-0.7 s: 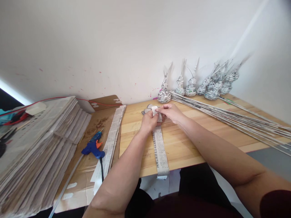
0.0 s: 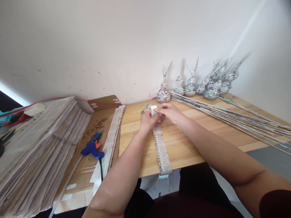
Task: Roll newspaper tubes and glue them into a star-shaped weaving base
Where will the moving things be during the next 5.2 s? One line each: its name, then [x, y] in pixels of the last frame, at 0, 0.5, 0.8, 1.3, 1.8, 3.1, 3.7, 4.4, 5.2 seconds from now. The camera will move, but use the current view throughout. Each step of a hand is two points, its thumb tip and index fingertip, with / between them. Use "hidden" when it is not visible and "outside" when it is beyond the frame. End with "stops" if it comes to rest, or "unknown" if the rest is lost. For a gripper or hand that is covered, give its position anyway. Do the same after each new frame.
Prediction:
left hand: [163, 113]/[160, 113] [161, 112]/[160, 115] [163, 113]/[161, 115] [162, 113]/[161, 114] [163, 114]/[162, 115] [165, 114]/[164, 116] stops

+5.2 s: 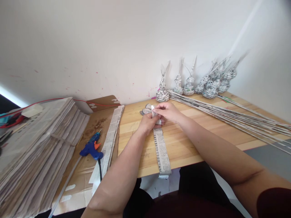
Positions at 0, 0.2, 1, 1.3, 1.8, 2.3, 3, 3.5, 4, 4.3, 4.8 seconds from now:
left hand: [164, 113]/[163, 117] [163, 113]/[162, 117] [166, 115]/[165, 118] [164, 115]/[166, 118] [166, 114]/[167, 120] stops

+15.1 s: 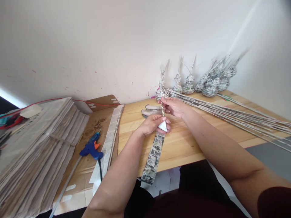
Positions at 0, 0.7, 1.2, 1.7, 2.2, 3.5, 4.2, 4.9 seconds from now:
right hand: [160, 99]/[160, 103] [160, 102]/[160, 106] [158, 101]/[158, 105] [159, 105]/[157, 107] [158, 104]/[161, 106] [153, 113]/[155, 113] [157, 100]/[155, 107] [159, 99]/[158, 105]

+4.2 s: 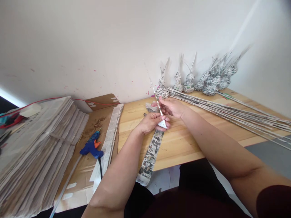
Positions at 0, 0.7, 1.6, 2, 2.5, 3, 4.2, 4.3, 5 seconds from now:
right hand: [157, 99]/[155, 106] [159, 98]/[157, 103] [158, 103]/[160, 106] [158, 104]/[158, 107] [158, 103]/[162, 106] [159, 101]/[156, 106] [157, 104]/[157, 108] [160, 102]/[156, 107] [158, 105]/[155, 109]

